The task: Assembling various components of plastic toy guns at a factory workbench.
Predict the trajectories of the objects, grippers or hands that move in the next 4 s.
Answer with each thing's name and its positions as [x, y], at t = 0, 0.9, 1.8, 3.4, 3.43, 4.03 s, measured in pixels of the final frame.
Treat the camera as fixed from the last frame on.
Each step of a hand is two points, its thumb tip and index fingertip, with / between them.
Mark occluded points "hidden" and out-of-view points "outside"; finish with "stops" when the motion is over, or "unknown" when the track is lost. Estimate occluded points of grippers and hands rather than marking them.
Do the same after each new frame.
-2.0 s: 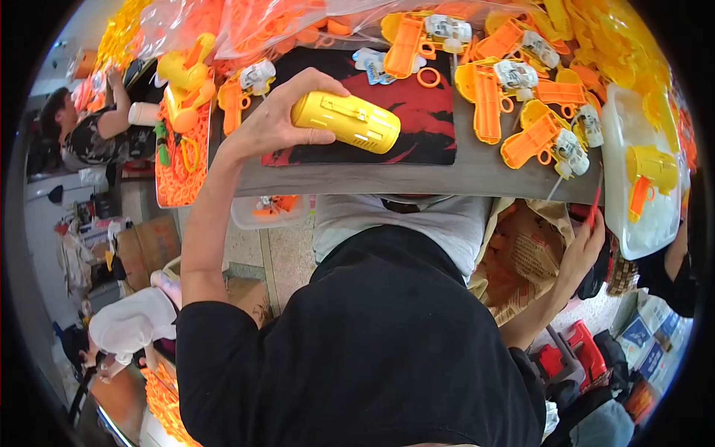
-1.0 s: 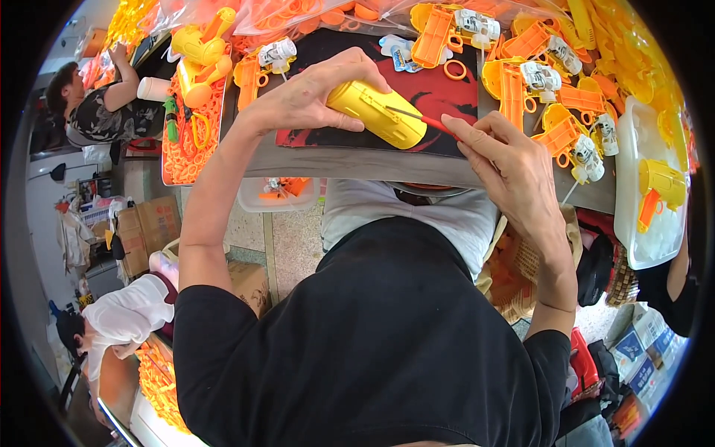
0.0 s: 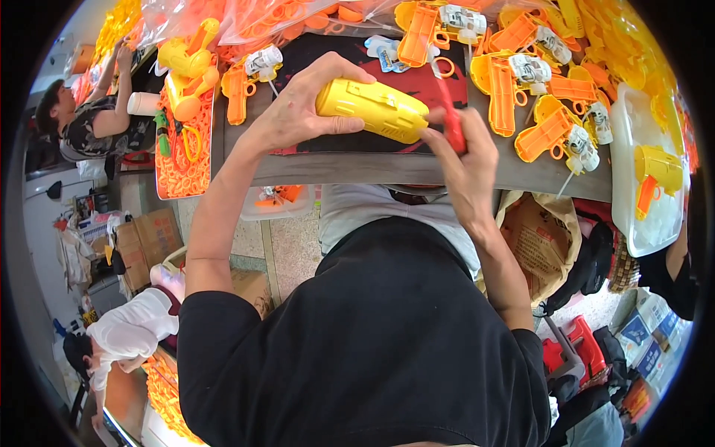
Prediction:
red screwdriver: [448, 106] [401, 70] [414, 92] [431, 149] [434, 145] [393, 86]
left hand: [362, 127]/[368, 83] [377, 128]/[380, 86] [367, 137]/[374, 94] [377, 131]/[383, 88] [376, 129]/[380, 86] [371, 131]/[378, 91]
right hand: [423, 133]/[430, 111] [387, 99]/[393, 85] [403, 122]/[406, 105] [448, 188]/[446, 145] [452, 190]/[452, 150] [385, 112]/[390, 95]

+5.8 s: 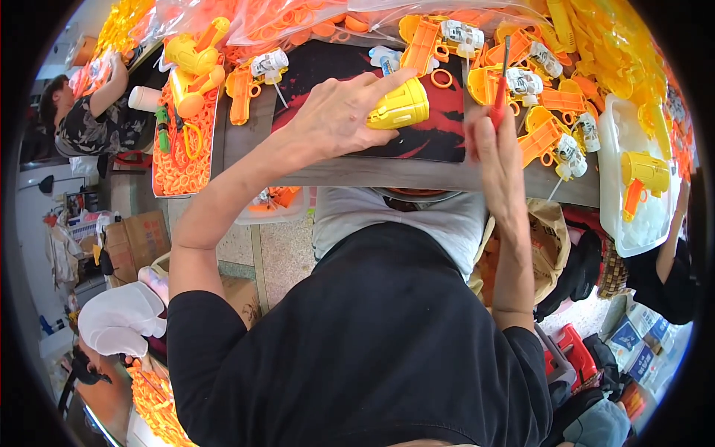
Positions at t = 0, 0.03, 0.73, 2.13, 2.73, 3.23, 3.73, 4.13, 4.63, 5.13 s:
yellow toy gun: [389, 107] [387, 107] [376, 102] [348, 77] [340, 77] [337, 80] [340, 82] [349, 98] [405, 105] [408, 109]
red screwdriver: [500, 95] [497, 96] [442, 137] [415, 118] [402, 110] [386, 110] [574, 172] [588, 188] [597, 167] [597, 167]
left hand: [387, 133]/[414, 68] [386, 132]/[411, 70] [371, 125]/[395, 69] [347, 103]/[361, 44] [337, 98]/[371, 52] [340, 103]/[347, 50] [352, 107]/[340, 48] [361, 121]/[363, 56] [412, 139]/[424, 67] [417, 139]/[439, 71]
right hand: [460, 124]/[476, 100] [464, 133]/[477, 109] [462, 159]/[461, 134] [429, 135]/[431, 116] [417, 122]/[428, 124] [399, 130]/[403, 116] [556, 188]/[561, 174] [579, 202]/[590, 198] [447, 106]/[451, 102] [441, 104]/[445, 107]

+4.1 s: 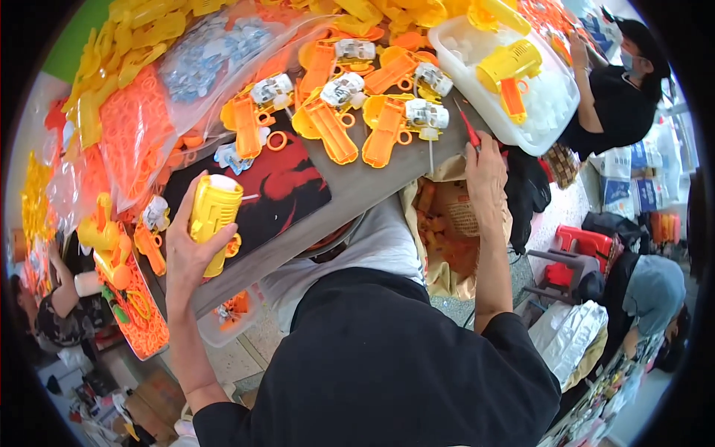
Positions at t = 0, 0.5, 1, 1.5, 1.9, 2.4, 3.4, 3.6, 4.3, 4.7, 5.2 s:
yellow toy gun: [214, 212] [253, 192] [257, 193] [260, 194] [261, 190] [251, 198] [257, 185] [267, 185] [257, 199] [253, 206] [252, 210]
red screwdriver: [469, 127] [450, 112] [450, 112] [450, 112] [450, 112] [465, 107] [566, 88] [548, 82] stops
left hand: [233, 225]/[206, 170] [277, 214]/[251, 148] [280, 211]/[261, 146] [278, 216]/[261, 154] [283, 213]/[265, 146] [265, 217]/[253, 152] [267, 214]/[249, 149] [282, 209]/[262, 130] [268, 236]/[227, 174] [263, 230]/[236, 193] [245, 218]/[236, 196]
right hand: [474, 143]/[482, 132] [281, 172]/[284, 164] [275, 174]/[283, 171] [276, 174]/[279, 159] [279, 178]/[263, 134] [475, 129]/[481, 119] [558, 84]/[561, 86] [447, 106]/[451, 66] [277, 199]/[269, 167] [268, 207]/[259, 179] [264, 214]/[260, 198]

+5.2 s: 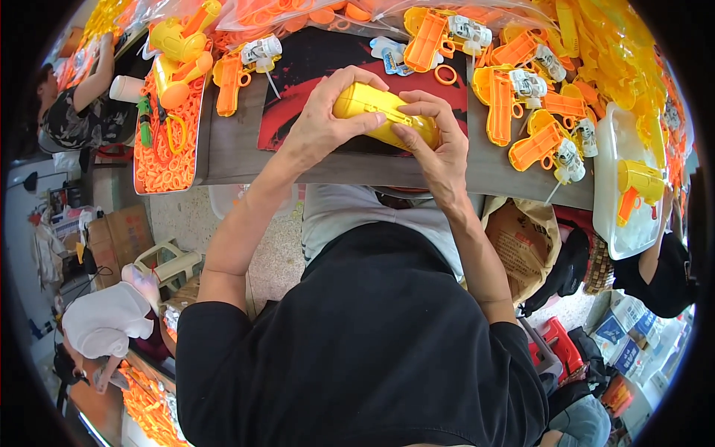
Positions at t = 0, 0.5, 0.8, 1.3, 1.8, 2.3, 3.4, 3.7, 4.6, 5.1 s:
yellow toy gun: [387, 116] [388, 113] [390, 116] [366, 59] [313, 79] [361, 98] [341, 120] [348, 117] [342, 128] [331, 131]
left hand: [378, 119]/[379, 91] [386, 135]/[381, 88] [386, 138]/[379, 89] [373, 107]/[371, 35] [312, 105]/[328, 57] [364, 140]/[356, 59] [319, 102]/[328, 92] [343, 135]/[377, 84] [322, 149]/[366, 104] [322, 158]/[346, 123]
right hand: [394, 129]/[400, 111] [396, 123]/[408, 100] [398, 143]/[415, 98] [413, 110]/[442, 49] [380, 144]/[384, 106] [373, 120]/[386, 53] [390, 107]/[375, 99] [385, 104]/[377, 93] [379, 122]/[368, 101] [379, 138]/[372, 114]

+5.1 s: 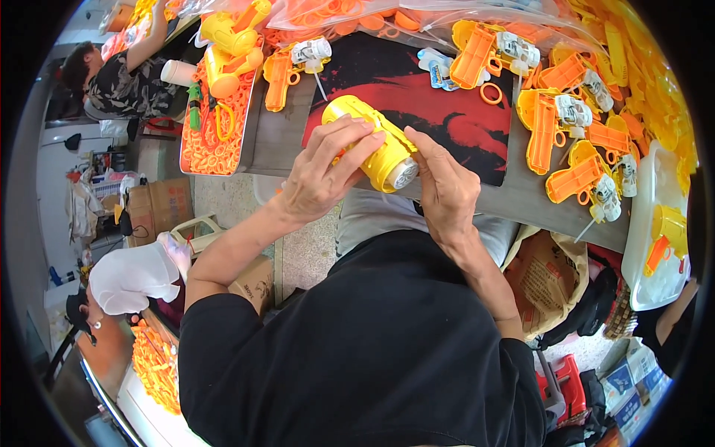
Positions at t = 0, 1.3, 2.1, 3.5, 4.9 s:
yellow toy gun: [369, 141] [372, 143] [377, 137] [384, 129] [353, 114]
left hand: [359, 165]/[383, 136] [362, 166]/[394, 148] [375, 168]/[401, 139] [365, 158]/[359, 100] [367, 113]/[347, 74]
right hand: [416, 152]/[409, 129] [424, 157]/[411, 135] [391, 180]/[418, 129] [408, 160]/[427, 101] [413, 159]/[413, 129]

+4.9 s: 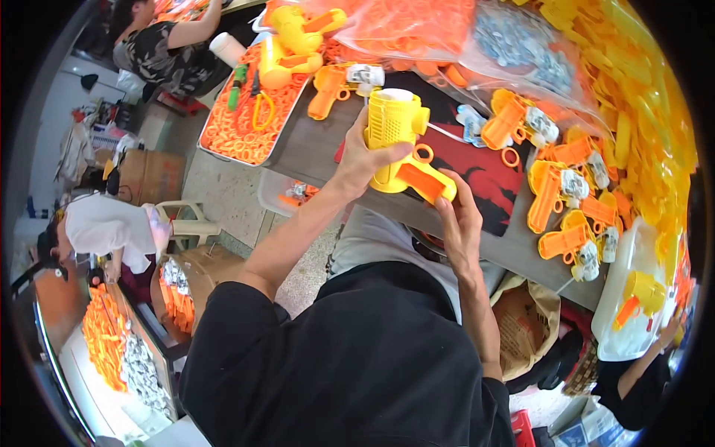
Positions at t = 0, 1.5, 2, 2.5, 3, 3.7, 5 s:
yellow toy gun: [395, 143] [427, 125] [419, 128] [396, 131] [400, 136] [432, 131] [457, 159]
orange nozzle ring: hidden hidden hidden [432, 252] [481, 186] [490, 163] [488, 161]
metal bowl of orange rings: [430, 242] [440, 234] [435, 235] [447, 249] stops
left hand: [412, 146]/[400, 106] [431, 151]/[435, 101] [425, 150]/[428, 94] [406, 160]/[402, 98] [404, 165]/[407, 103] [425, 157]/[437, 97] [447, 193]/[475, 135]
right hand: [436, 196]/[440, 170] [448, 250]/[451, 237] [473, 245]/[476, 236] [450, 257]/[452, 242] [497, 176]/[507, 180] [482, 181]/[492, 143] [493, 173]/[492, 136]

